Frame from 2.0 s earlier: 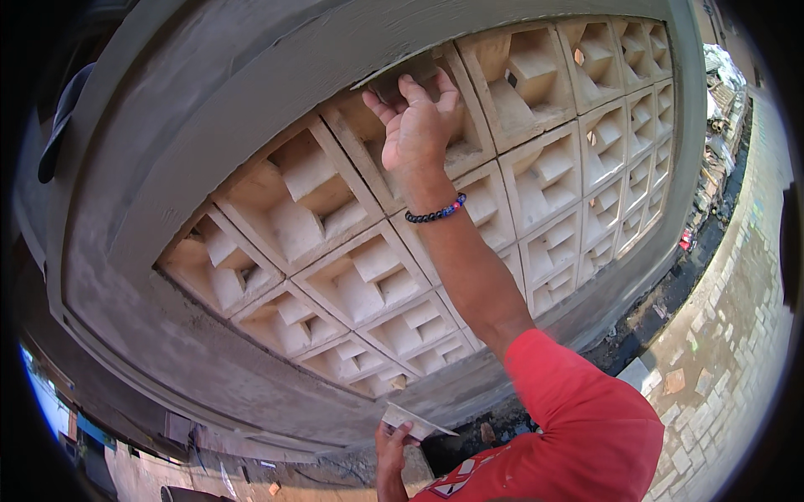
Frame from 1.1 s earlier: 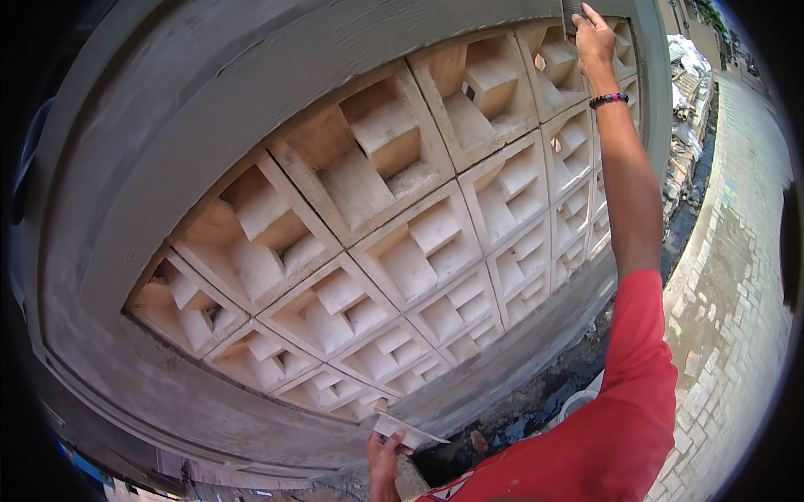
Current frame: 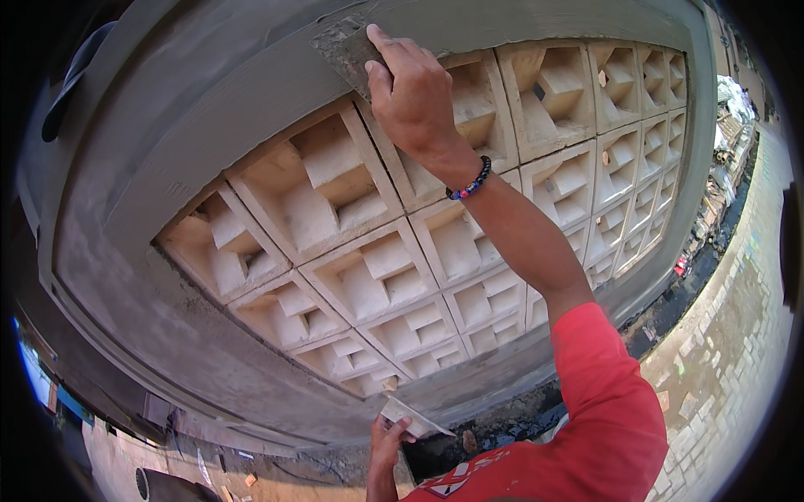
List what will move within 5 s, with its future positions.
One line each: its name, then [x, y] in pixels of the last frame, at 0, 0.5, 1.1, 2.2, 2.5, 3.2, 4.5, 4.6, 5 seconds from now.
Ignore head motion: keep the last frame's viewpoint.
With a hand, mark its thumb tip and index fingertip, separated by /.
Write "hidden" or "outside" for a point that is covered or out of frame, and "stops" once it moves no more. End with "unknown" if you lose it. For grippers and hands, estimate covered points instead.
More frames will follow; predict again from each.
small cement-coated float trowel: [352, 50] [525, 14] outside outside outside [307, 28] [329, 86] [438, 24] [307, 66]
white plastering float: [413, 419] [404, 424] [437, 399] [419, 409] [416, 416] [411, 423] [400, 425] [397, 425] [390, 432]
left hand: [407, 419]/[402, 410] [399, 422]/[395, 414] [430, 400]/[427, 392] [413, 409]/[410, 400] [409, 414]/[407, 405] [402, 424]/[401, 415] [392, 426]/[389, 417] [391, 426]/[388, 417] [383, 432]/[381, 423]
right hand: [375, 69]/[376, 33] [536, 1]/outside outside outside outside outside [347, 90]/[355, 51] [427, 28]/[444, 1] [323, 62]/[327, 33]

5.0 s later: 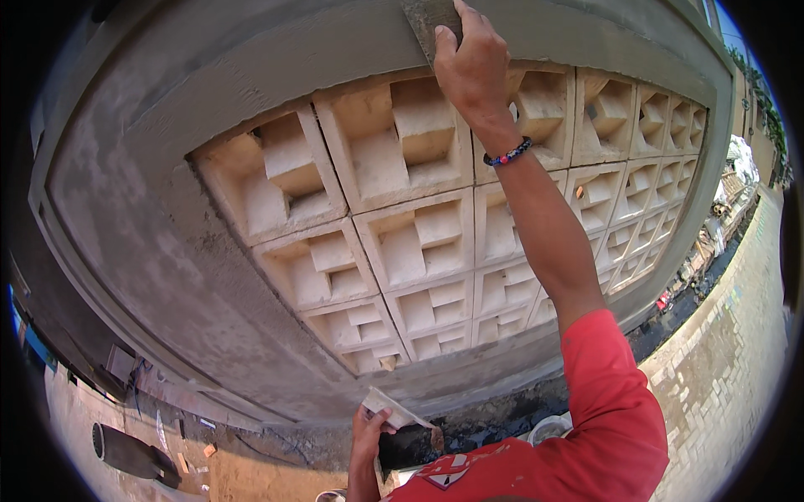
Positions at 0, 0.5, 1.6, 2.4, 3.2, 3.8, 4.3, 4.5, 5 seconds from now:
small cement-coated float trowel: [431, 25] [555, 47] [480, 41] [391, 63] [396, 22] [187, 187] [306, 40] [206, 128] [270, 162]
white plastering float: [393, 410] [386, 416] [370, 420] [374, 414] [384, 409] [364, 422] [362, 426] [364, 425] [359, 432]
left hand: [387, 410]/[384, 401] [380, 413]/[376, 404] [364, 419]/[361, 410] [368, 413]/[366, 403] [377, 408]/[374, 400] [358, 424]/[354, 415] [355, 428]/[352, 419] [356, 427]/[354, 418] [353, 434]/[350, 426]
right hand: [450, 27]/[458, 5] [556, 43]/[569, 32] [479, 42]/[492, 25] [410, 72]/[418, 47] [404, 23]/[422, 4] [190, 181]/[192, 155] [308, 47]/[329, 21] [213, 137]/[219, 106] [296, 164]/[267, 163]

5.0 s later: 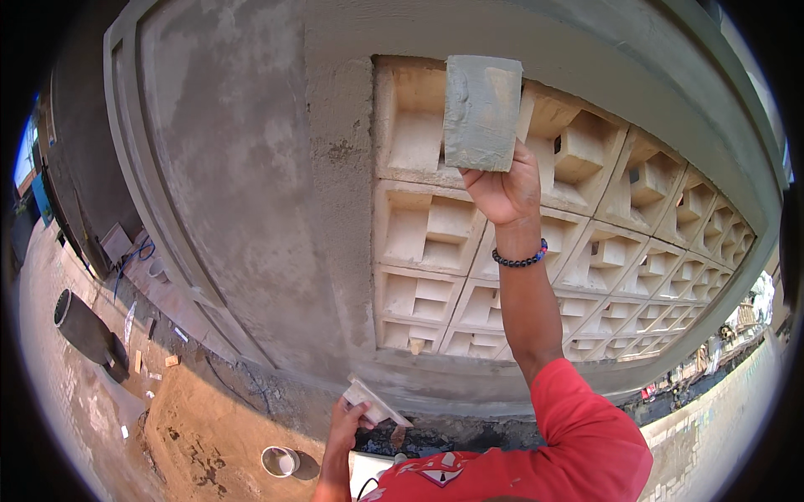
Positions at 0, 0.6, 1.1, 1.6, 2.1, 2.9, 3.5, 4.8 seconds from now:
small cement-coated float trowel: [482, 112] [668, 208] [696, 196] [707, 205] [697, 179] [719, 222] [695, 164] [638, 154]
white plastering float: [374, 403] [404, 392] [427, 395] [442, 392] [445, 391] [445, 391] [465, 388] [462, 390]
left hand: [368, 403]/[365, 394] [399, 390]/[395, 383] [426, 392]/[418, 383] [442, 389]/[435, 381] [445, 390]/[438, 381] [445, 388]/[438, 381] [464, 385]/[458, 377] [462, 387]/[455, 377]
right hand: [505, 128]/[480, 111] [670, 221]/[671, 203] [701, 208]/[700, 196] [718, 208]/[718, 199] [707, 187]/[708, 182] [719, 219]/[724, 217] [702, 176]/[710, 168] [652, 165]/[644, 155]

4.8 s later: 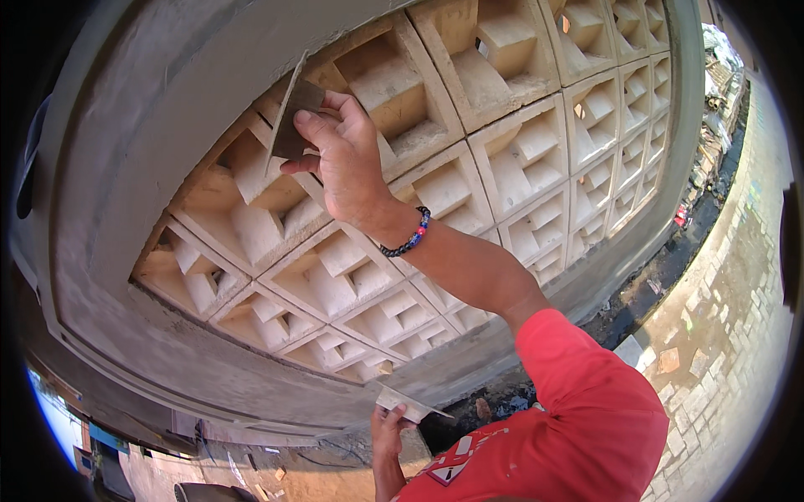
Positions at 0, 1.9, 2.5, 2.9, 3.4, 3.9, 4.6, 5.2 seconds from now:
small cement-coated float trowel: [293, 115] [518, 11] outside [281, 95] [486, 23] [404, 33] [185, 241] [552, 19]
white plastering float: [408, 405] [379, 415] [381, 411] [375, 418] [376, 417] [384, 415] [369, 429] [393, 404]
left hand: [402, 406]/[399, 396] [370, 414]/[371, 406] [373, 413]/[375, 404] [366, 418]/[367, 409] [369, 416]/[368, 410] [377, 413]/[377, 404] [363, 428]/[361, 420] [387, 405]/[385, 395]
right hand: [317, 103]/[321, 92] [526, 22]/[519, 11] [482, 4]/outside [290, 93]/[305, 82] [502, 37]/[499, 28] [444, 9]/[436, 3] [189, 240]/[190, 220] [583, 20]/[574, 5]

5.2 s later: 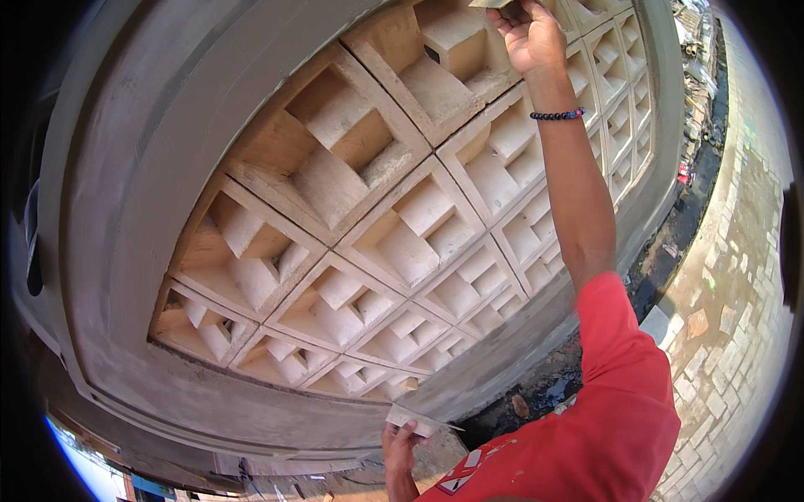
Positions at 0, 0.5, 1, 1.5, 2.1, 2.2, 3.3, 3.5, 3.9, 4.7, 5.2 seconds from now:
small cement-coated float trowel: [498, 5] [440, 14] [365, 37] outside [323, 34] [285, 67] [341, 89] [335, 77] [231, 182] [192, 320] [163, 195]
white plastering float: [418, 420] [431, 414] [435, 404] [435, 399] [432, 404] [429, 408] [391, 438] [392, 439] [388, 446] [383, 458] [383, 447]
left hand: [412, 422]/[410, 413] [425, 416]/[422, 407] [430, 405]/[425, 396] [431, 401]/[427, 393] [425, 405]/[422, 397] [422, 409]/[419, 401] [385, 440]/[385, 431] [385, 441]/[385, 431] [382, 449]/[380, 440] [377, 462]/[376, 455] [375, 449]/[375, 440]
right hand: outside outside [378, 32]/[378, 29] outside [333, 22]/outside [292, 55]/[294, 18] [359, 99]/[348, 84] [350, 85]/[343, 73] [237, 189]/[246, 172] [201, 320]/[185, 308] [164, 202]/[159, 167]

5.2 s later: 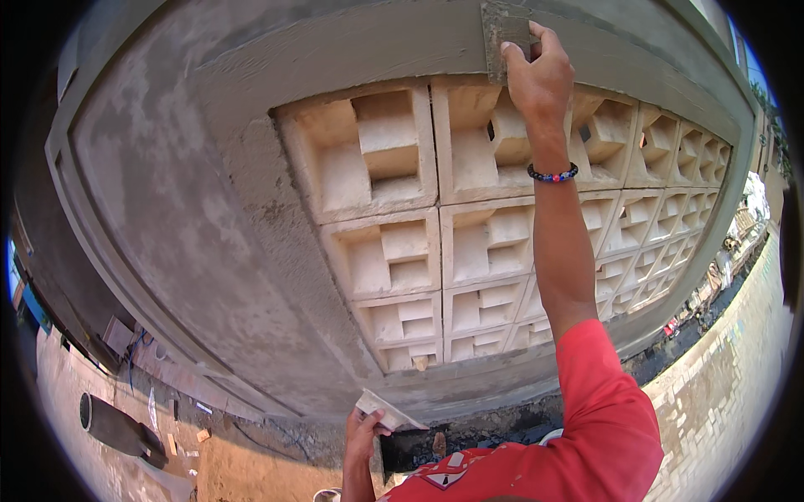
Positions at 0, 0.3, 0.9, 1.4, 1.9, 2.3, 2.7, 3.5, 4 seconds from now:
small cement-coated float trowel: [507, 40] [327, 103] [417, 45] [197, 154] [411, 30] [206, 153] [227, 94] [258, 159] [297, 50]
white plastering float: [387, 412] [389, 410] [377, 414] [368, 429] [360, 426] [359, 434] [359, 433] [371, 424] [358, 425]
left hand: [381, 410]/[378, 401] [381, 409]/[378, 399] [368, 414]/[364, 405] [363, 433]/[358, 426] [354, 428]/[350, 419] [356, 437]/[351, 429] [354, 437]/[349, 429] [364, 428]/[360, 417] [353, 431]/[347, 420]
right hand: [513, 46]/[531, 29] [361, 112]/[362, 76] [419, 50]/[440, 27] [212, 158]/[209, 132] [414, 35]/[442, 16] [222, 152]/[214, 129] [244, 87]/[227, 73] [289, 156]/[279, 128] [298, 53]/[315, 22]

